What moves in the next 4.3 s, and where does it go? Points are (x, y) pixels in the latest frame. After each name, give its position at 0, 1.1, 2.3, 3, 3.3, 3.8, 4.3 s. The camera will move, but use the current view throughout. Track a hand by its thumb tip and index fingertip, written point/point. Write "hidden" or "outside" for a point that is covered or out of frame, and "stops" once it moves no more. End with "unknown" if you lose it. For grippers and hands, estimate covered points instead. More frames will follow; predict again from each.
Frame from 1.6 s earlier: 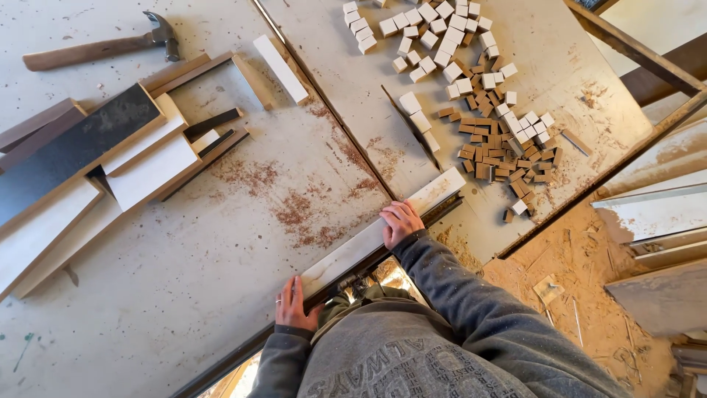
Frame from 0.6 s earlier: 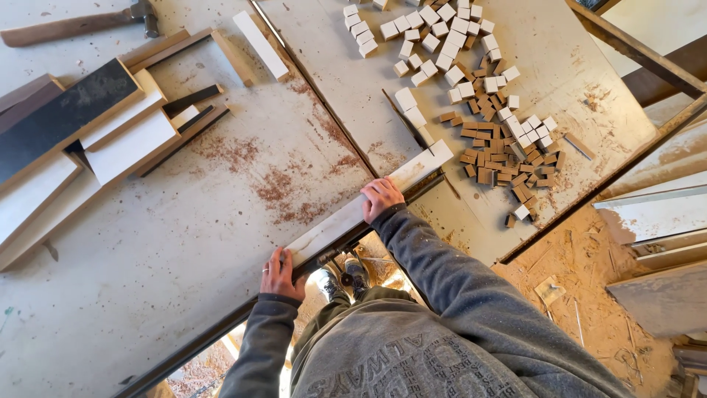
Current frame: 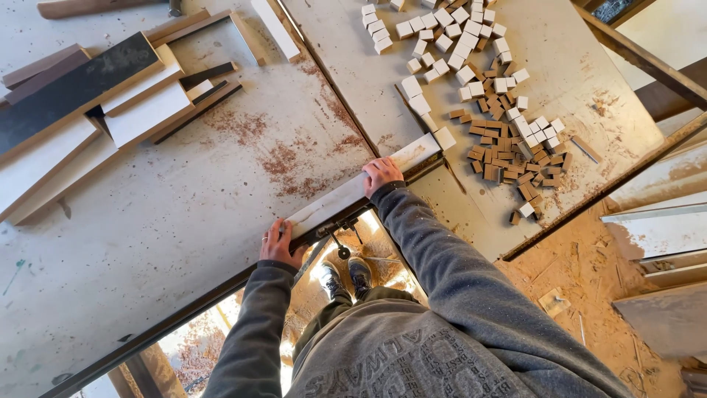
white laminated wood strip: (360, 186) (391, 220) (365, 180) (377, 201) (391, 219) (397, 217) (388, 201)
grey sliding saw table: (186, 169) (201, 187) (183, 162) (193, 174) (200, 185) (199, 188) (194, 179)
left hand: (305, 248)/(287, 222) (325, 287)/(320, 255) (302, 245)/(299, 214) (319, 261)/(311, 233) (328, 285)/(323, 251) (336, 285)/(331, 253) (333, 267)/(325, 237)
right hand: (369, 175)/(366, 170) (397, 217)/(392, 208) (369, 174)/(366, 169) (386, 194)/(380, 187) (398, 215)/(392, 205) (399, 217)/(392, 208) (390, 200)/(384, 193)

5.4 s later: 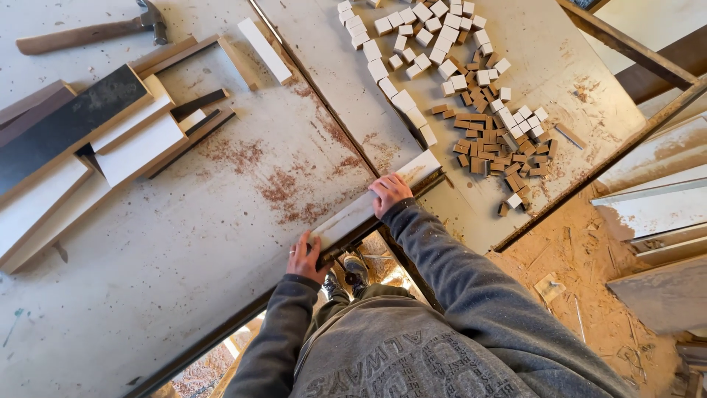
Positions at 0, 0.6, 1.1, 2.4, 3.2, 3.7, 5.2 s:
white laminated wood strip: (373, 200) (394, 213) (390, 205) (363, 176) (393, 209) (401, 205) (374, 176)
grey sliding saw table: (180, 198) (190, 212) (188, 205) (167, 184) (189, 210) (191, 210) (173, 192)
left hand: (330, 264)/(317, 236) (347, 285)/(341, 253) (344, 276)/(339, 246) (325, 237)/(315, 209) (337, 280)/(347, 248) (342, 281)/(353, 247) (321, 242)/(335, 211)
right hand: (380, 195)/(373, 188) (395, 215)/(388, 206) (391, 205)/(383, 199) (363, 167)/(358, 164) (394, 212)/(387, 203) (397, 210)/(390, 202) (372, 171)/(367, 170)

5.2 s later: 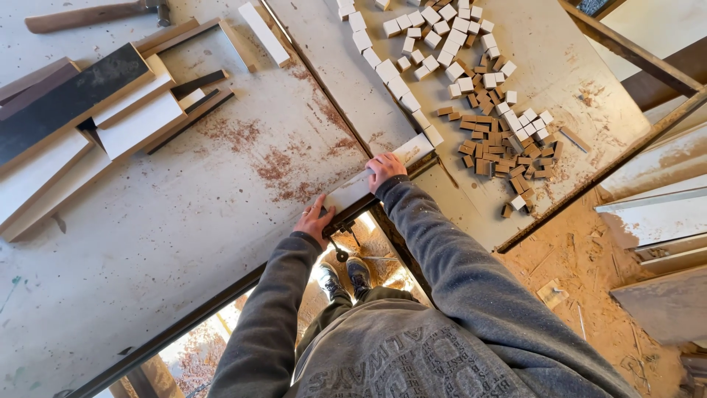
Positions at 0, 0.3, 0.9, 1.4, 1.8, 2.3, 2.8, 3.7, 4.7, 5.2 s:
white laminated wood strip: (376, 175) (385, 189) (404, 209) (405, 204) (400, 195) (393, 185) (385, 173) (408, 199) (404, 188) (387, 170)
grey sliding saw table: (177, 176) (184, 185) (193, 198) (190, 196) (186, 192) (183, 184) (180, 178) (196, 191) (185, 191) (177, 175)
left hand: (319, 236)/(335, 207) (327, 255)/(342, 222) (338, 277)/(362, 244) (340, 279)/(363, 235) (336, 268)/(357, 229) (328, 254)/(354, 217) (329, 232)/(349, 203) (380, 268)/(368, 230) (370, 243)/(367, 218) (359, 222)/(357, 198)
right hand: (374, 170)/(369, 168) (383, 191)/(379, 183) (397, 213)/(390, 204) (394, 210)/(388, 203) (389, 201)/(382, 195) (383, 187)/(378, 183) (377, 173)/(372, 170) (397, 206)/(391, 198) (386, 199)/(381, 192) (374, 176)/(370, 172)

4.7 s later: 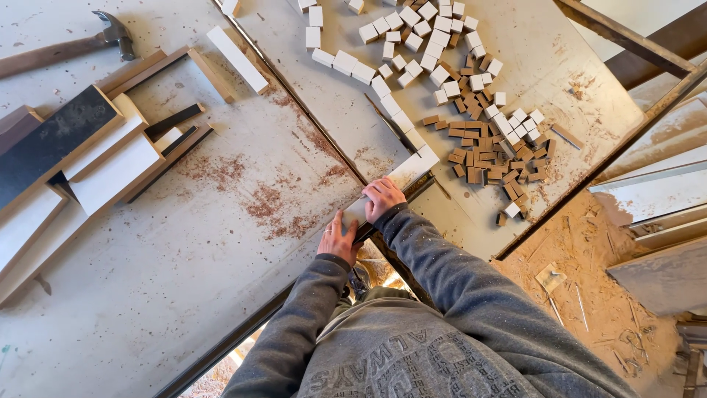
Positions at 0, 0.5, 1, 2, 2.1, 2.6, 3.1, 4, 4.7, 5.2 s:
white laminated wood strip: (390, 186) (371, 169) (372, 169) (409, 193) (411, 192) (409, 185) (389, 175) (400, 193) (418, 202) (414, 192)
grey sliding saw table: (162, 214) (152, 199) (152, 194) (173, 216) (176, 219) (177, 222) (163, 210) (169, 216) (178, 233) (175, 231)
left hand: (361, 245)/(356, 220) (348, 224)/(343, 200) (346, 223)/(344, 198) (372, 255)/(377, 226) (374, 253)/(379, 224) (376, 246)/(377, 217) (363, 230)/(365, 202) (369, 246)/(373, 218) (380, 261)/(387, 234) (382, 251)/(384, 221)
right hand: (372, 199)/(366, 193) (358, 176)/(354, 172) (359, 175)/(354, 172) (387, 210)/(381, 201) (389, 209)/(382, 201) (386, 203)/(381, 196) (372, 187)/(366, 182) (381, 207)/(375, 198) (392, 224)/(385, 215) (385, 214)/(380, 207)

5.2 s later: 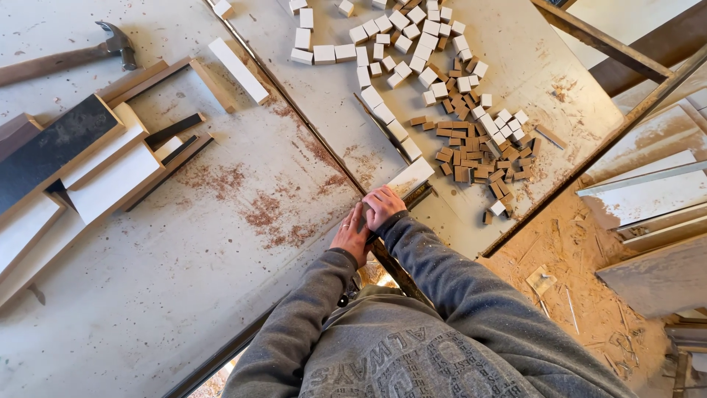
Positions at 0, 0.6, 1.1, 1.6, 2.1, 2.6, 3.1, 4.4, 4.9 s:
white laminated wood strip: (400, 186) (387, 176) (371, 157) (387, 168) (407, 199) (415, 197) (412, 188) (396, 174) (419, 195)
grey sliding saw table: (161, 224) (155, 212) (143, 200) (157, 202) (167, 227) (169, 236) (169, 234) (160, 216) (174, 231)
left hand: (369, 245)/(371, 215) (360, 231)/(363, 202) (347, 214)/(348, 182) (359, 224)/(363, 191) (373, 258)/(379, 222) (386, 256)/(385, 222) (383, 249)/(382, 216) (372, 226)/(370, 193) (366, 271)/(372, 241)
right hand: (371, 207)/(366, 200) (360, 194)/(356, 188) (346, 174)/(342, 170) (360, 186)/(357, 181) (379, 218)/(373, 211) (385, 221)/(377, 209) (381, 211)/(375, 202) (366, 192)/(364, 185) (389, 222)/(382, 208)

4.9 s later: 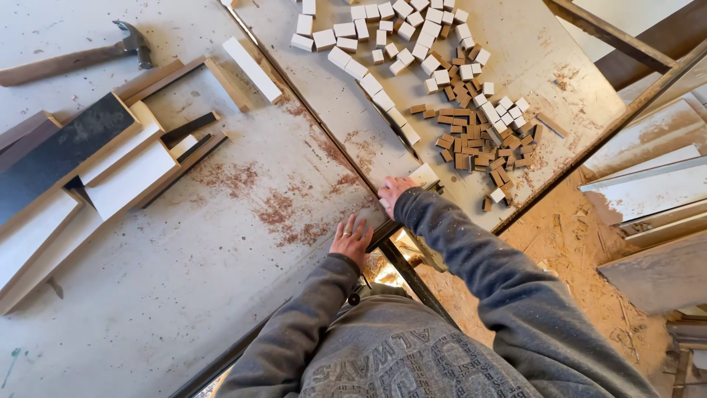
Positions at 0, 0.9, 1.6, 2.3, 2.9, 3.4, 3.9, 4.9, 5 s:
white laminated wood strip: (418, 180) (443, 129) (428, 91) (355, 54) (337, 10) (289, 21) outside outside outside
grey sliding saw table: (175, 221) (185, 238) (190, 238) stops
left hand: (366, 256)/(371, 227) (343, 288)/(339, 275) (340, 289)/(334, 275) (330, 285)/(325, 274) (302, 219)/(299, 211) (306, 189)/(298, 170) (301, 187)/(295, 168) stops
right hand: (388, 207)/(381, 194) (450, 116)/(462, 104) (440, 78)/(455, 66) (364, 45)/(374, 31) (339, 12)/outside (300, 26)/(311, 18) (255, 1)/outside outside outside

